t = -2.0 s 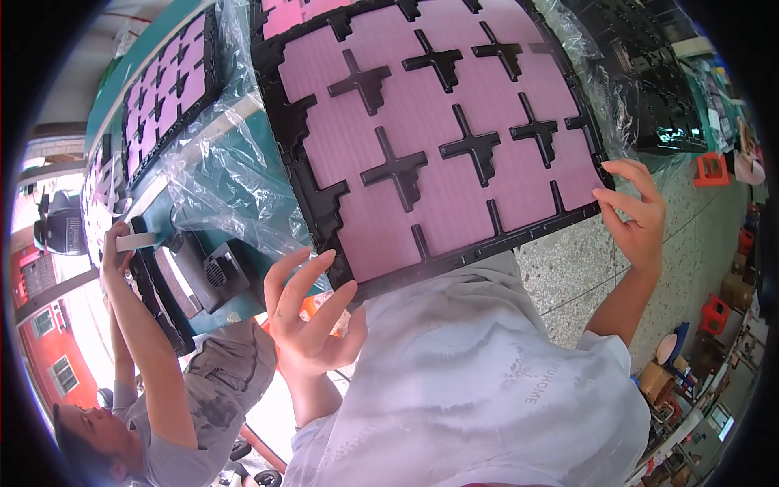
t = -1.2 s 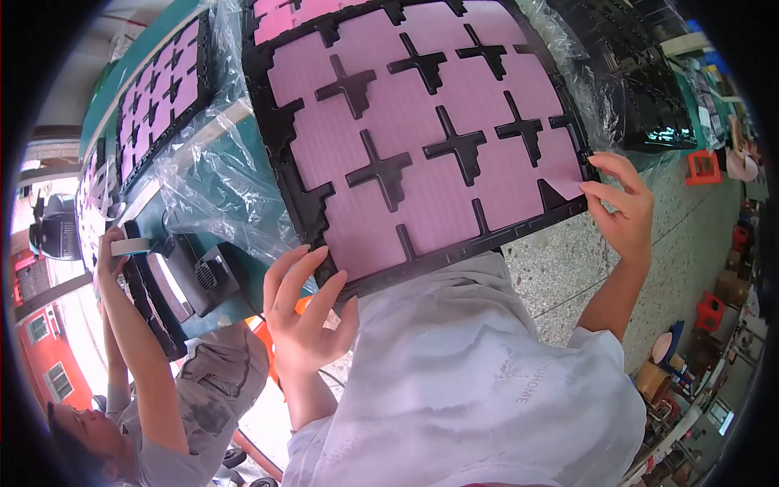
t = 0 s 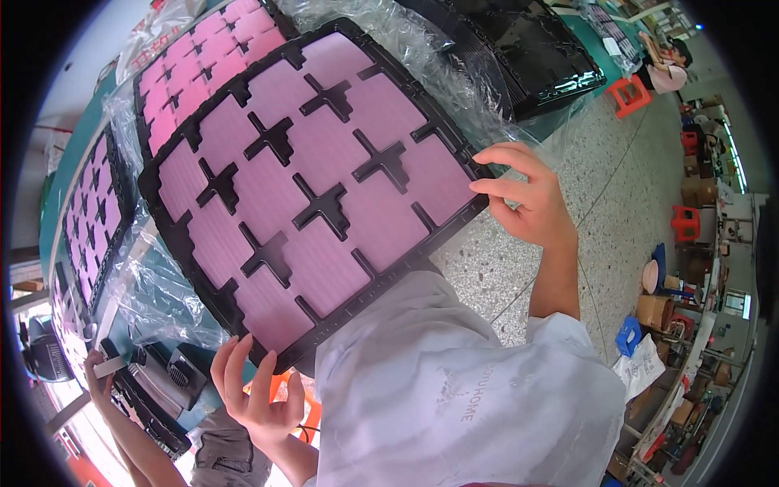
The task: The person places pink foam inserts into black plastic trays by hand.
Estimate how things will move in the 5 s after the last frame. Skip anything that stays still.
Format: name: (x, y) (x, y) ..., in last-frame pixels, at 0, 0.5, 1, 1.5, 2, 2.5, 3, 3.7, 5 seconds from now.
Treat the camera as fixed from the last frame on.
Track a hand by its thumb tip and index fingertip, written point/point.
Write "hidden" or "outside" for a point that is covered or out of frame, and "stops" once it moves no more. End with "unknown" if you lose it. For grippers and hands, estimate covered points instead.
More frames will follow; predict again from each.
pink foam insert sheet: (298, 174) (304, 188) (304, 188) (306, 195) (308, 206) (300, 207) (304, 205) (302, 218) (323, 221)
left hand: (289, 371)/(269, 356) (223, 313)/(208, 301) (195, 232)/(174, 220) (209, 225)/(188, 218) (178, 196)/(153, 180) (184, 179)/(165, 158) (182, 186)/(187, 147) (164, 192)/(169, 196) (172, 206)/(172, 210)
right hand: (496, 192)/(476, 186) (445, 119)/(444, 107) (316, 25)/(325, 27) (335, 33)/(329, 12) (356, 57)/(336, 3) (410, 58)/outside (415, 62)/outside (353, 53)/(354, 44) (348, 60)/(357, 58)

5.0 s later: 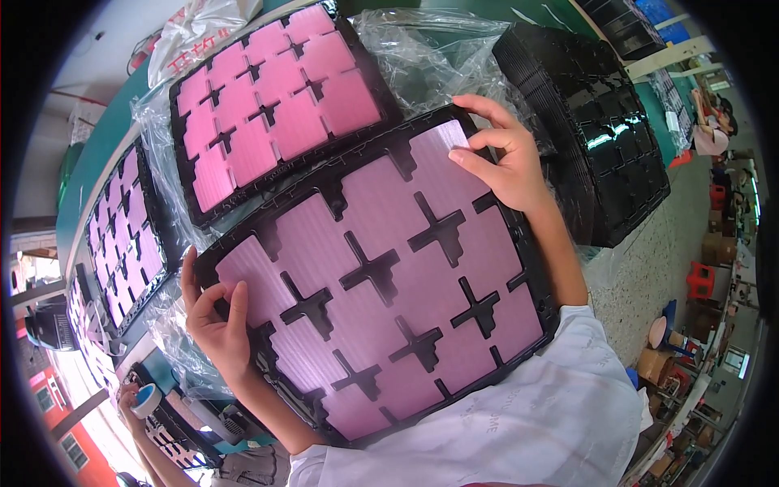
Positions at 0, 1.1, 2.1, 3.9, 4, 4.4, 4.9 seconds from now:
left hand: (235, 284)/(234, 287) (236, 278)/(233, 282) (232, 281)/(226, 281) (237, 272)/(232, 275) (238, 272)/(232, 274) (239, 271)/(231, 273) (248, 276)/(206, 252)
right hand: (451, 158)/(459, 154) (454, 156)/(461, 149) (466, 149)/(470, 143) unknown

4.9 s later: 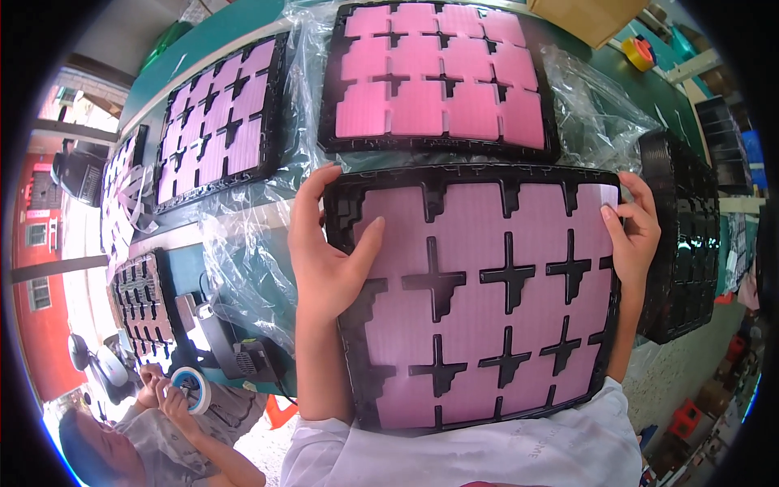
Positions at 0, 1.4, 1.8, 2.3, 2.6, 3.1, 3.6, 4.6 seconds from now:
pink foam insert sheet: (475, 309) (477, 308) (486, 315) (493, 312) stops
left hand: (369, 221)/(336, 174) (379, 268)/(350, 224) (456, 303)/(442, 231) (471, 308)/(480, 232) (472, 310)/(479, 235) (510, 301)/(531, 230) (528, 305)/(547, 223) (524, 304)/(543, 224)
right hand: (603, 210)/(610, 217) (605, 208)/(613, 215) (600, 209)/(606, 208) (597, 204)/(604, 204) (596, 201)/(601, 201) stops

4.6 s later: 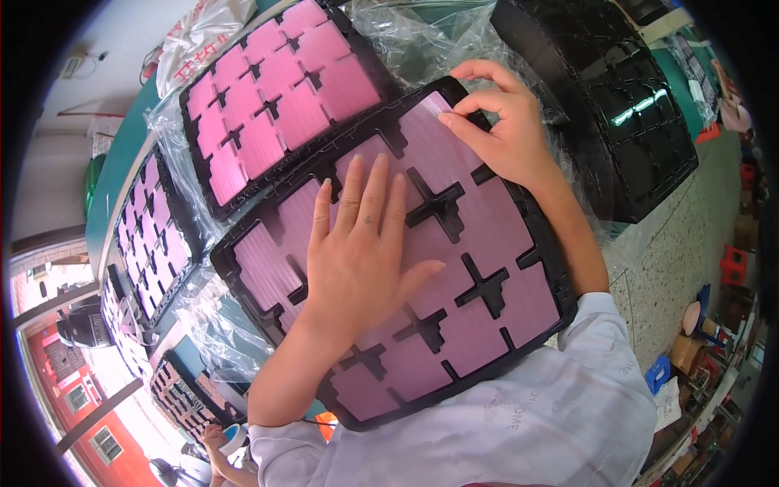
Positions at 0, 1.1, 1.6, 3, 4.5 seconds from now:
pink foam insert sheet: (394, 284) (426, 297) (422, 290) (372, 287) (382, 284)
left hand: (428, 261)/(395, 179) (393, 160)/(414, 135) (398, 135)/(413, 117) (333, 310)/(271, 265) (368, 268)/(314, 217)
right hand: (446, 117)/(459, 116) (529, 296)/(523, 259) (531, 303)/(532, 280) (446, 133)/(442, 80) (452, 122)/(452, 70)

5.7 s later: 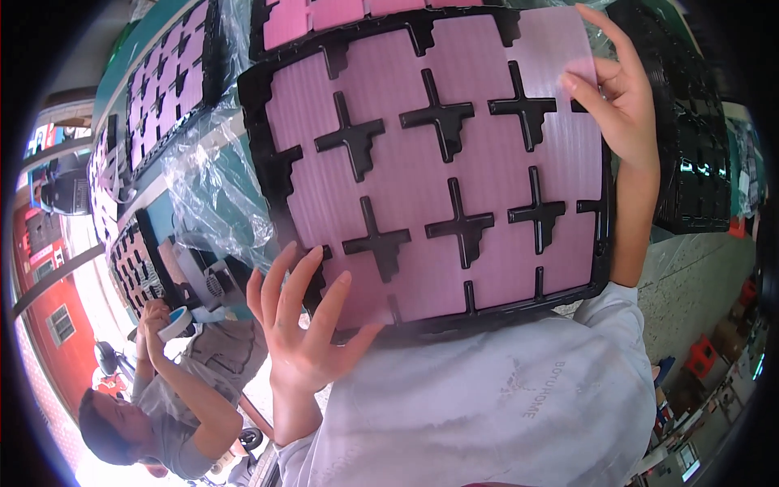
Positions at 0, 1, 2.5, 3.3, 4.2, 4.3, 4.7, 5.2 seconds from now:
pink foam insert sheet: (420, 186) (418, 191) (431, 170) stops
left hand: (368, 318)/(342, 275) (349, 305)/(352, 299) (403, 172)/(372, 78) (356, 171)/(310, 97) (386, 150)/(350, 85) (393, 149)/(358, 82) (414, 145)/(385, 73) (426, 142)/(397, 64)
right hand: (563, 83)/(577, 11) (635, 123)/(597, 9) (553, 59)/(555, 11) (558, 69)/(562, 30) (560, 71)/(565, 31) stops

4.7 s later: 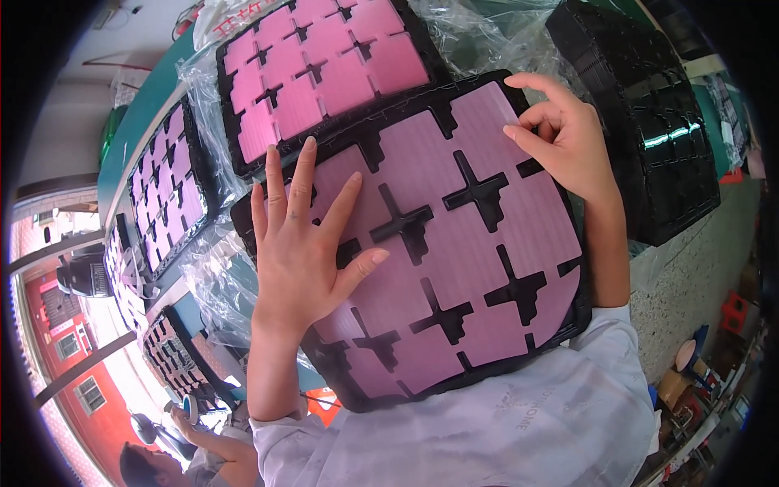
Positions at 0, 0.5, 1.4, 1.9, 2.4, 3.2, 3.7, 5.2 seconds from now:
pink foam insert sheet: (405, 270) (407, 269) (421, 263) (423, 260) (428, 260) (427, 259) (426, 259) (419, 259)
left hand: (387, 248)/(350, 183) (397, 243)/(358, 172) (443, 216)/(420, 141) unknown
right hand: (512, 129)/(505, 82) (510, 131)/(503, 84) (506, 132)/(504, 88) (501, 128)/(506, 80) (515, 106)/(527, 81) (516, 115)/(521, 106) (512, 117)/(521, 104) (546, 312)/(564, 274)

